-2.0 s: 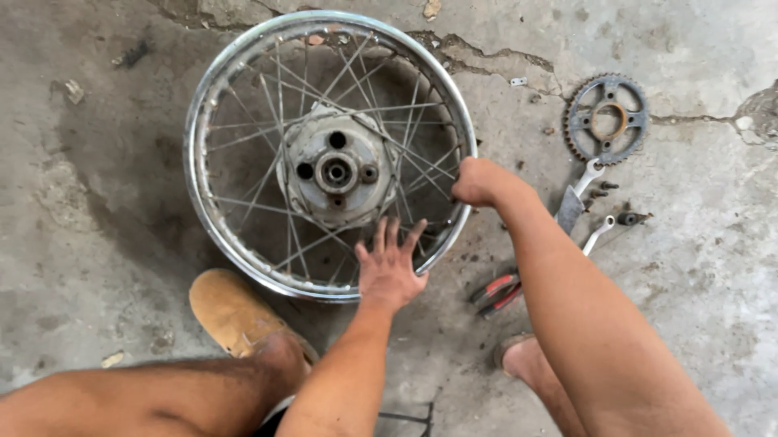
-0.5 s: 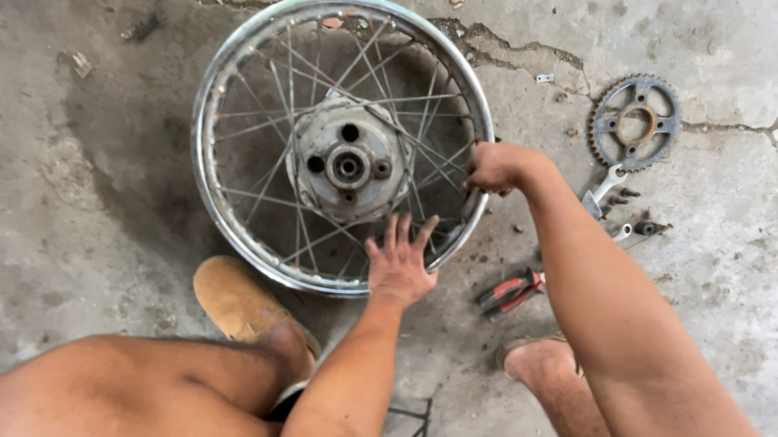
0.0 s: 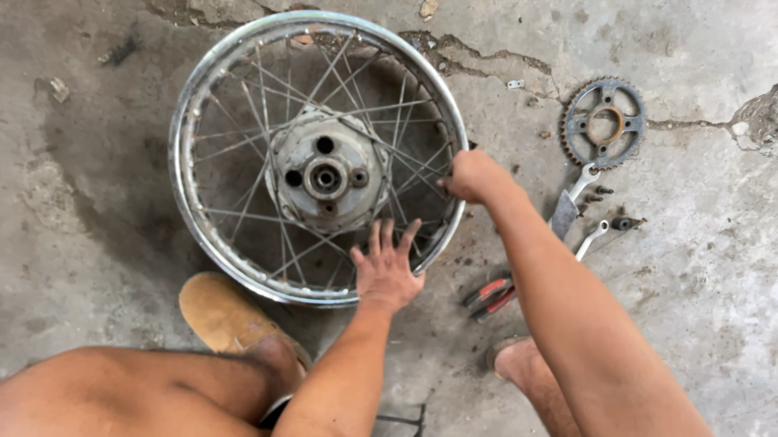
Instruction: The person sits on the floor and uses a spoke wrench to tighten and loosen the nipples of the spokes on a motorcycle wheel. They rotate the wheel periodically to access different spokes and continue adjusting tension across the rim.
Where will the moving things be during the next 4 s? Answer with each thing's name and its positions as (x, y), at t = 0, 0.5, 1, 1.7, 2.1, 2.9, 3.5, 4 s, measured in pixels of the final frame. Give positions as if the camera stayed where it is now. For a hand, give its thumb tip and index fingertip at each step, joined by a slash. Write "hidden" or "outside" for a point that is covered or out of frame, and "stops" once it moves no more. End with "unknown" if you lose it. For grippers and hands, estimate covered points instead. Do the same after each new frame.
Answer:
chrome spoked motorcycle wheel: (320, 161) (318, 160) (331, 152) (339, 154) (339, 154) (338, 158) (334, 153) (324, 158)
small dark spoke wrench: (442, 188) (454, 211) (454, 221) (455, 234) (451, 237) (442, 247) (434, 271) (459, 220)
right hand: (443, 184)/(460, 185) (451, 202)/(461, 211) (460, 213)/(467, 216) (464, 237)/(462, 253) (453, 242)/(455, 260) (442, 254)/(436, 268) (436, 267)/(441, 279) (462, 221)/(477, 220)

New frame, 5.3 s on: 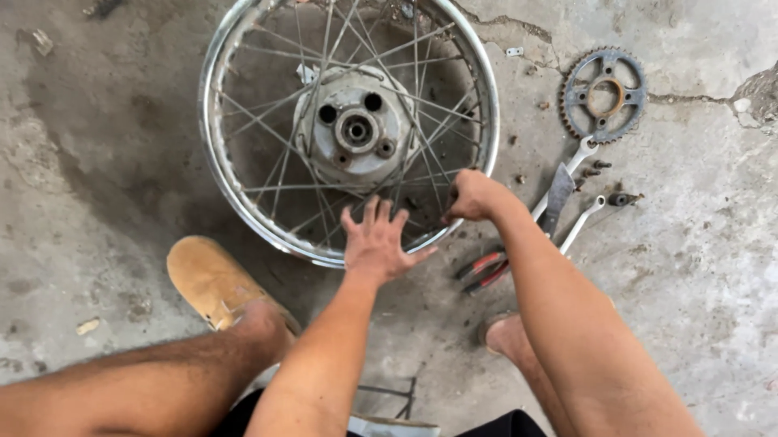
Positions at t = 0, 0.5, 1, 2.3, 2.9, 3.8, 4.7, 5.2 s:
small dark spoke wrench: (449, 214) (446, 211) (443, 213) hidden (430, 240) (451, 208) (442, 220) (450, 211)
left hand: (433, 252)/(403, 219) (428, 251)/(398, 218) (429, 252)/(400, 217) (432, 255)/(404, 216) (413, 246)/(404, 215) (433, 246)/(401, 214) stops
right hand: (445, 220)/(449, 212) (442, 215)/(446, 211) (440, 216)/(448, 205) (438, 240)/(445, 243) (427, 252)/(432, 243) (446, 214)/(452, 210) (442, 223)/(443, 230) (445, 213)/(450, 215)

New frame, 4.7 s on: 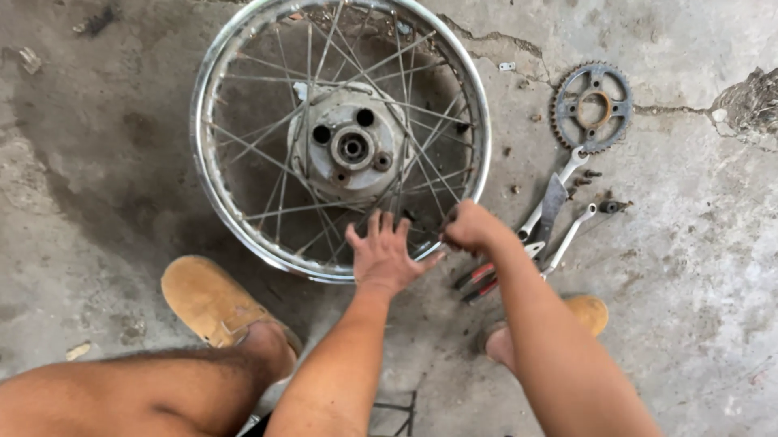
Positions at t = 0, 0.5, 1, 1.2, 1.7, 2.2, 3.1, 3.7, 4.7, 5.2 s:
chrome spoked motorcycle wheel: (344, 137) (343, 134) (344, 137) (345, 136) (345, 137) (347, 140) (349, 134) (349, 131) (337, 139) (365, 126)
small dark spoke wrench: (447, 233) (455, 224) (437, 248) (436, 250) (457, 235) (450, 237) (436, 243) (472, 214) (462, 236) (456, 233)
left hand: (437, 260)/(406, 227) (439, 256)/(405, 226) (415, 252)/(406, 226) (417, 251)/(408, 226) (440, 259)/(408, 226) (445, 261)/(411, 230) (422, 245)/(412, 224) (446, 254)/(414, 222) (445, 249)/(410, 221) (416, 273)/(398, 231)
right hand: (447, 236)/(448, 243) (450, 227)/(455, 228) (429, 256)/(433, 250) (430, 254)/(433, 252) (451, 233)/(451, 230) (453, 208)/(454, 208) (425, 280)/(433, 281) (470, 224)/(472, 220) (454, 237)/(457, 236) (445, 230)/(445, 237)

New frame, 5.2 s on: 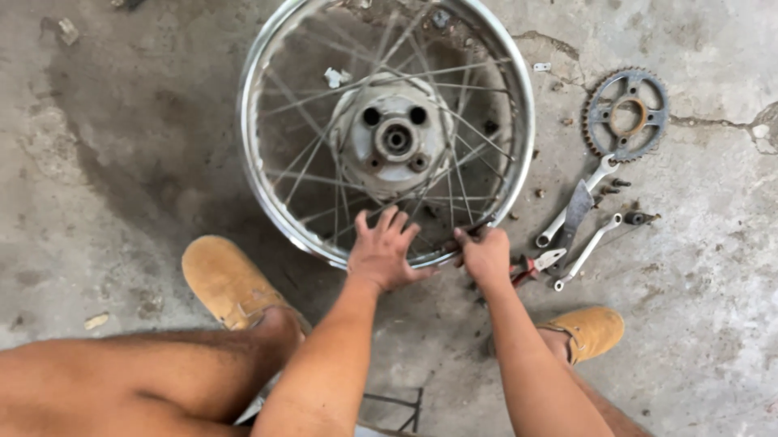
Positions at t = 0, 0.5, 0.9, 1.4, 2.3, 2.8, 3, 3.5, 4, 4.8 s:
chrome spoked motorcycle wheel: (388, 127) (408, 125) (398, 127) (395, 120) (393, 126) stops
small dark spoke wrench: (470, 237) (456, 247) (434, 272) (457, 228) (387, 276) (448, 249) (445, 242) (433, 252) (447, 248) (420, 276)
left hand: (431, 273)/(414, 232) (425, 277)/(415, 228) (406, 288)/(416, 243) (406, 294)/(399, 254) (374, 292)/(390, 246) (386, 291)/(391, 253) (387, 292)/(390, 252) (383, 288)/(389, 249) (391, 296)/(391, 253) (375, 293)/(387, 252)
right hand: (460, 234)/(459, 240) (451, 237)/(452, 247) (425, 268)/(427, 263) (438, 228)/(447, 230) (390, 281)/(392, 268) (442, 244)/(440, 250) (439, 240)/(439, 242) (432, 247)/(435, 254) (442, 244)/(440, 250) (405, 272)/(417, 284)

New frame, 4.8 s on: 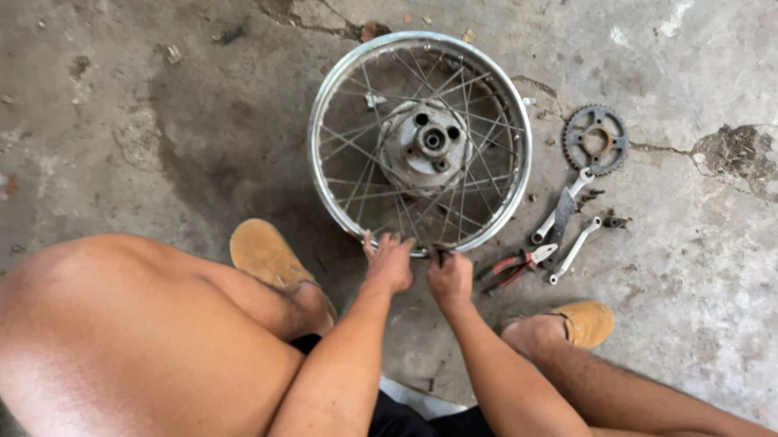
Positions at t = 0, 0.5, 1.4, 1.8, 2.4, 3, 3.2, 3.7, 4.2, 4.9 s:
small dark spoke wrench: (440, 254) (457, 240) (441, 244) (438, 242) (425, 239) (444, 246) (412, 260) (432, 255) (447, 233) (455, 238)
left hand: (402, 272)/(411, 241) (412, 275)/(410, 241) (410, 273)/(410, 243) (403, 272)/(410, 245) (416, 259)/(416, 243) (413, 261)/(414, 243) (409, 262)/(416, 239) (414, 261)/(414, 244) (417, 260)/(415, 241) (408, 257)/(408, 242)
right hand: (429, 249)/(438, 262) (450, 236)/(445, 246) (433, 239)/(439, 250) (426, 239)/(438, 244) (427, 253)/(432, 228) (436, 238)/(437, 246) (410, 268)/(413, 249) (420, 250)/(423, 248) (442, 229)/(444, 239) (449, 231)/(450, 244)

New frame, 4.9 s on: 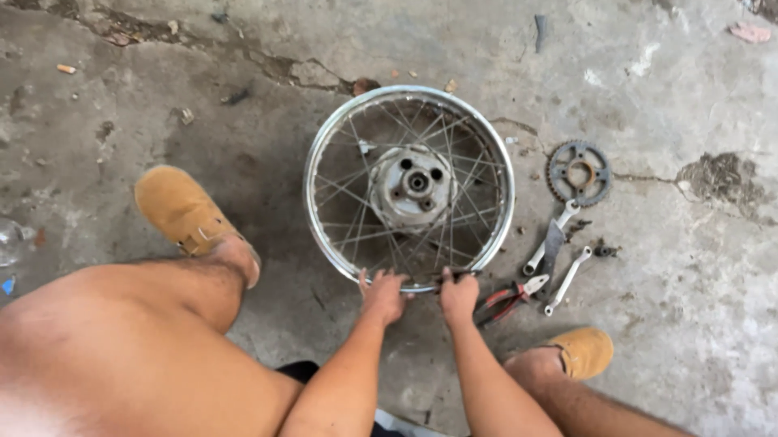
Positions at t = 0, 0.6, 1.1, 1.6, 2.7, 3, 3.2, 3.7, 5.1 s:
small dark spoke wrench: (453, 276) (433, 279) (420, 296) (448, 273) (442, 277) (443, 271) (430, 277) (444, 277) (447, 267)
right hand: (447, 269)/(449, 281) (425, 274)/(430, 277) (422, 308)/(418, 288) (441, 269)/(441, 277) (438, 273)/(443, 280) (437, 268)/(439, 273) (427, 277)/(432, 280) (435, 274)/(439, 281) (440, 264)/(444, 271)

